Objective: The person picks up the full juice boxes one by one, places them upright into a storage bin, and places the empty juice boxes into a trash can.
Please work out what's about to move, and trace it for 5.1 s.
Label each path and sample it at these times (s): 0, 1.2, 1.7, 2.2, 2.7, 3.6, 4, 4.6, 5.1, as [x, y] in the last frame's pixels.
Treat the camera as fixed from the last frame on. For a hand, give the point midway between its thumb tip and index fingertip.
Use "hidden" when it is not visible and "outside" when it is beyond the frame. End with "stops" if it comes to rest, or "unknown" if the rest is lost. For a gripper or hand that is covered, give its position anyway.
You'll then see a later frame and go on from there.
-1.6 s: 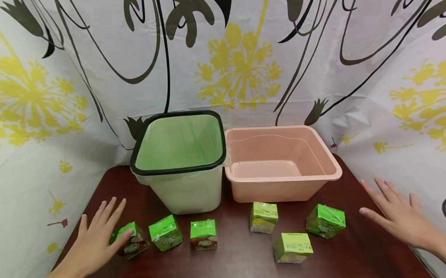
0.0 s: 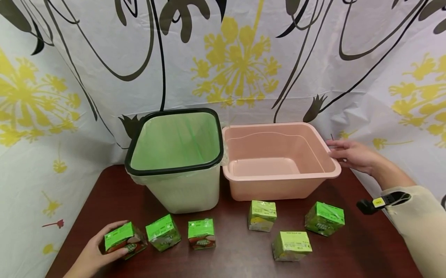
green and red juice box: [125, 241] [114, 236] [126, 233] [158, 228] [197, 218] [278, 173] [294, 147] [293, 128] [282, 129]
left hand: [131, 232] [118, 228] [132, 226] [167, 223] [208, 215] [286, 170] [302, 144] [301, 123] [288, 124]

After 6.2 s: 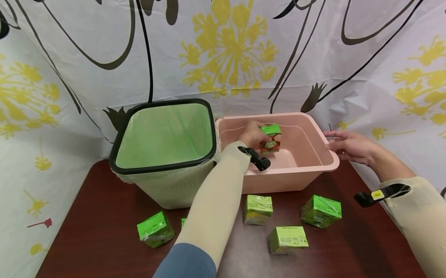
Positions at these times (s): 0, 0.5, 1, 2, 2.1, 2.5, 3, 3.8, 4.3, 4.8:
green and red juice box: [270, 138] [269, 144] [265, 146] stops
left hand: [274, 136] [272, 143] [265, 148] [281, 138] [284, 134] [303, 141] [296, 176] [225, 210] [175, 212] [148, 212]

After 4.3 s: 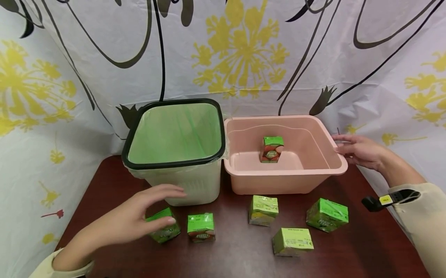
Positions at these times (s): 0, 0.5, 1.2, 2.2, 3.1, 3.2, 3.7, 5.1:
green juice box: [164, 226] [164, 226] [162, 227] [155, 224] [167, 219] [174, 218] [210, 210] [299, 141]
left hand: [185, 208] [158, 208] [171, 217] [166, 215] [179, 208] [187, 208] [225, 198] [311, 128]

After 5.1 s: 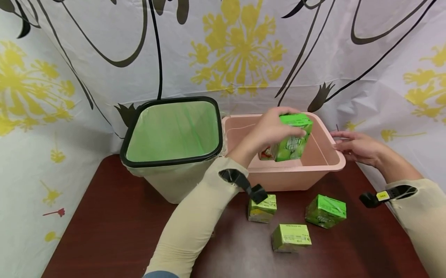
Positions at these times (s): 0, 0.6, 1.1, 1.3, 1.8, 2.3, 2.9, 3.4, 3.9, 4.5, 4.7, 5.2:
green juice box: [293, 137] [281, 125] [268, 123] [266, 128] [257, 136] [255, 140] [256, 143] [249, 148] stops
left hand: [308, 125] [294, 114] [268, 118] [267, 121] [254, 130] [251, 138] [255, 143] [262, 143] [284, 136] [311, 162] [302, 175] [247, 191]

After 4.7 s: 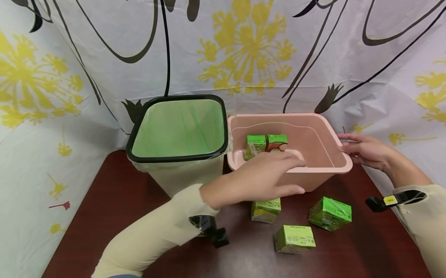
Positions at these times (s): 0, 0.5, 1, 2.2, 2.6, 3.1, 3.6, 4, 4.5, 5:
green and red juice box: [207, 222] [207, 222] [207, 222] [206, 221] [209, 223] [221, 219] [249, 215] [278, 201] [309, 174] [319, 146]
left hand: [309, 177] [253, 191] [208, 200] [219, 220] [221, 219] [234, 216] [264, 210] [294, 198] [327, 166] [338, 137]

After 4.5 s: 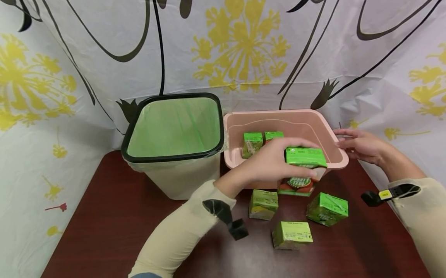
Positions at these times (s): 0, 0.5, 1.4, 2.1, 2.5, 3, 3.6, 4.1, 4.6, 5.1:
green and red juice box: [302, 171] [314, 142] [290, 131] [282, 145] [276, 151] [267, 157] [267, 159] stops
left hand: [322, 163] [334, 133] [304, 122] [285, 145] [276, 151] [272, 158] [273, 158] [274, 158] [279, 161] [291, 139]

